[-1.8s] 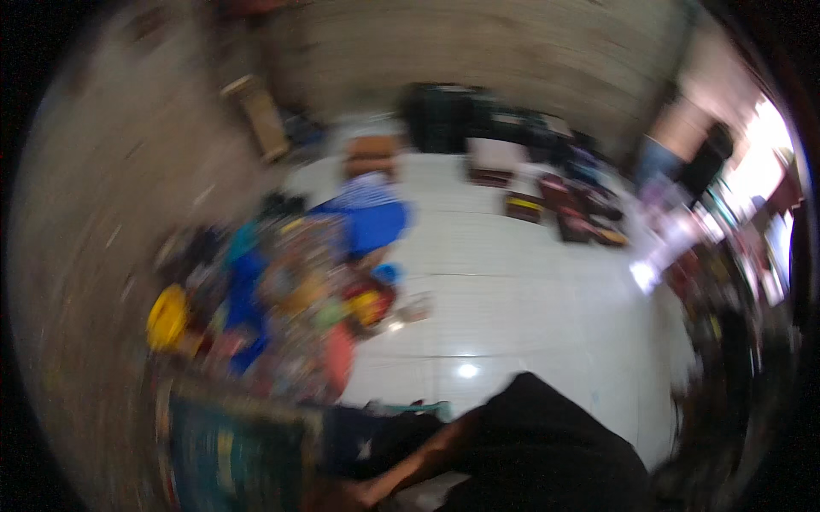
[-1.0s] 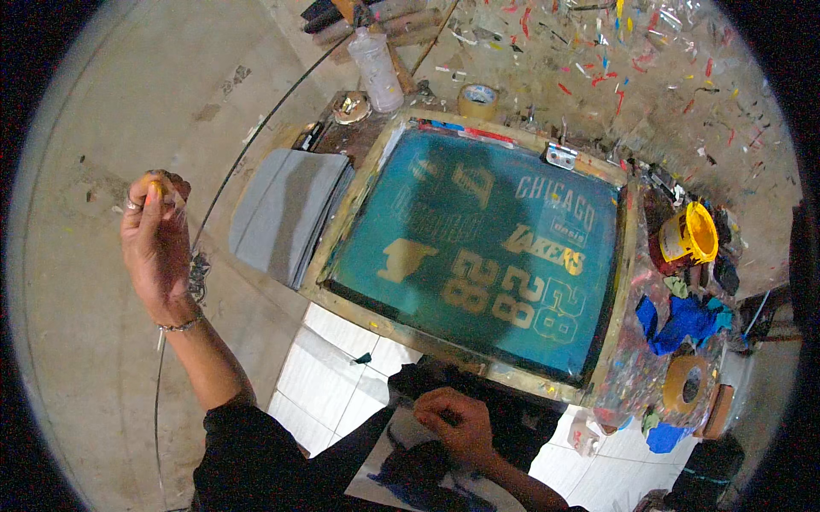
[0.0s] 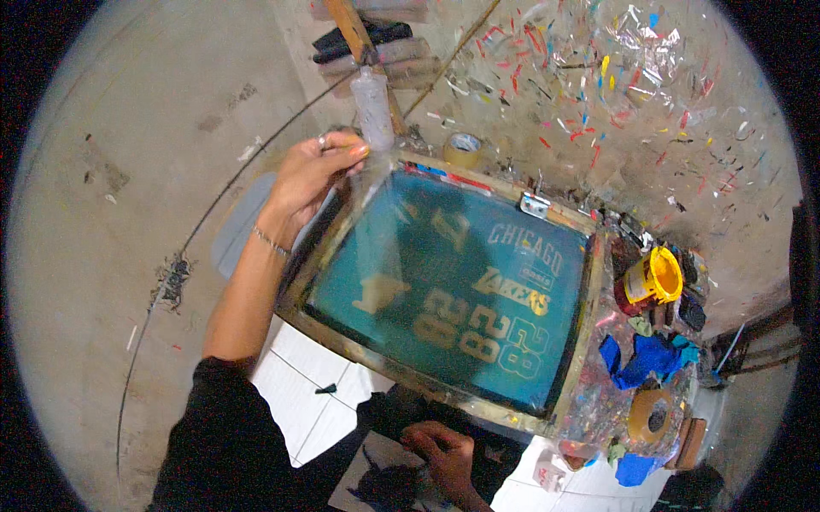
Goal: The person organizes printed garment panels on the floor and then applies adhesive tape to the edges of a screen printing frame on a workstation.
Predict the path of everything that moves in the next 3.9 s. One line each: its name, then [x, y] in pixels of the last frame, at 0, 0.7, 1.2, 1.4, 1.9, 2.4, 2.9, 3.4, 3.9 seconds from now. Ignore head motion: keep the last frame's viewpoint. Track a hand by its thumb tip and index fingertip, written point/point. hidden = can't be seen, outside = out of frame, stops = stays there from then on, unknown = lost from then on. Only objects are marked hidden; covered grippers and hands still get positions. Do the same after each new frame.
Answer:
long strip of clear tape: [388, 294] [479, 318] [488, 319] [489, 321] [488, 325] [483, 319] [486, 315] [488, 313] [494, 313]
left hand: [359, 148]/[361, 145] [505, 217]/[503, 213] [508, 237]/[503, 230] [506, 241]/[502, 234] [512, 252]/[503, 209] [482, 327]/[492, 260] [459, 381]/[484, 316] [446, 398]/[463, 362] [425, 439]/[447, 406]
right hand: [416, 432]/[411, 434] [439, 434]/[433, 423] [448, 419]/[438, 423] [447, 418]/[436, 422] [445, 420]/[434, 414] [465, 416]/[446, 404] [472, 417]/[439, 403] [465, 446]/[452, 428] [507, 404]/[513, 391]

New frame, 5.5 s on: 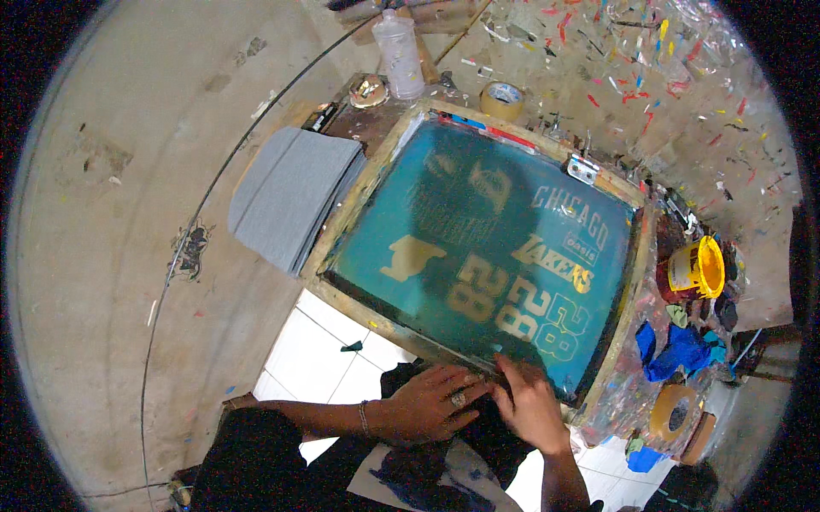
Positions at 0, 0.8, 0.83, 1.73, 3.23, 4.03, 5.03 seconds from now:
tan roll of packing tape: [673, 413] [673, 413] [673, 413] [673, 413] [578, 460] [526, 494] [568, 508]
left hand: [471, 417]/[487, 382] [458, 420]/[478, 372] [456, 420]/[476, 372] [459, 405]/[479, 356] [569, 511]/[603, 488] [553, 487]/[560, 481] [196, 344]/[209, 327]
right hand: [496, 386]/[501, 353] [484, 406]/[505, 363] [483, 405]/[505, 363] [476, 421]/[500, 385] [584, 497]/[578, 489] [537, 504]/[584, 459] outside

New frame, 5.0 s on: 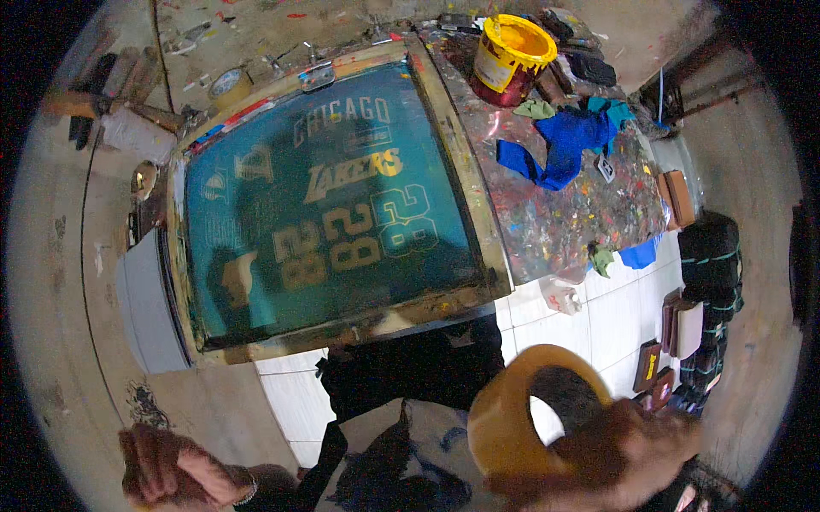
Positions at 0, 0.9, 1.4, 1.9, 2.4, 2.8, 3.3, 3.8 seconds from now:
tan roll of packing tape: [541, 416] [627, 208] [621, 214] stops
short strip of clear tape: hidden [136, 413] [152, 381] [381, 360] [401, 277] [408, 291] stops
left hand: [136, 471]/[133, 454] [136, 452]/[149, 450] [146, 433]/[141, 417] [237, 362]/[235, 361] [327, 295]/[321, 281] [337, 307]/[340, 298] [351, 311]/[349, 311] [371, 299]/[373, 291]
right hand: [508, 464]/[487, 451] [609, 224]/[608, 209] [509, 447]/[511, 409] [530, 364]/[524, 359] [490, 261]/[482, 249] [490, 277]/[483, 273] [492, 282]/[490, 280] [484, 268]/[482, 268]

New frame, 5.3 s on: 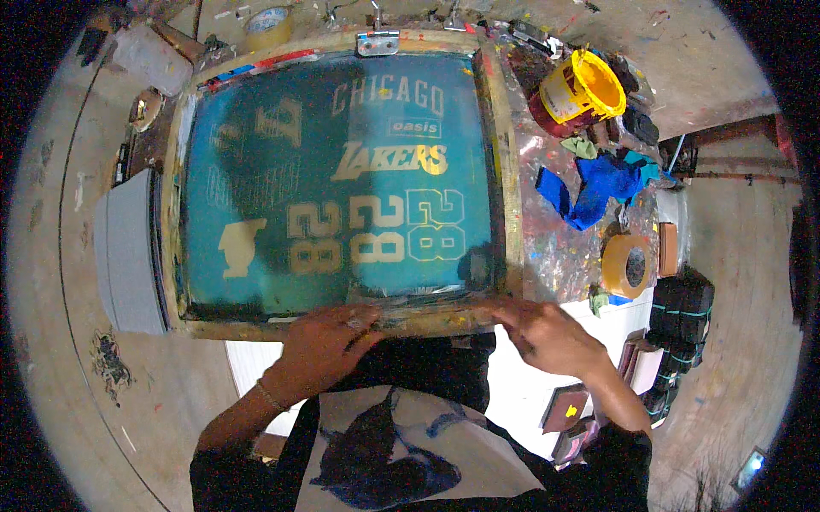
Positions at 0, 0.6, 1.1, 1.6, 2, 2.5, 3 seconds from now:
tan roll of packing tape: [627, 265] [627, 265] [627, 265] [610, 263] [621, 316] [544, 393] [478, 411]
left hand: [379, 335]/[375, 312] [411, 295]/[397, 283] [335, 286]/[329, 259] [456, 338]/[442, 319] [596, 388]/[625, 316] [565, 389]/[567, 377] [430, 277]/[445, 258]
right hand: [513, 326]/[485, 303] [467, 286]/[463, 272] [512, 279]/[511, 267] [609, 245]/[620, 234] [637, 331]/[634, 323] [546, 410]/[590, 350] [477, 432]/[479, 377]

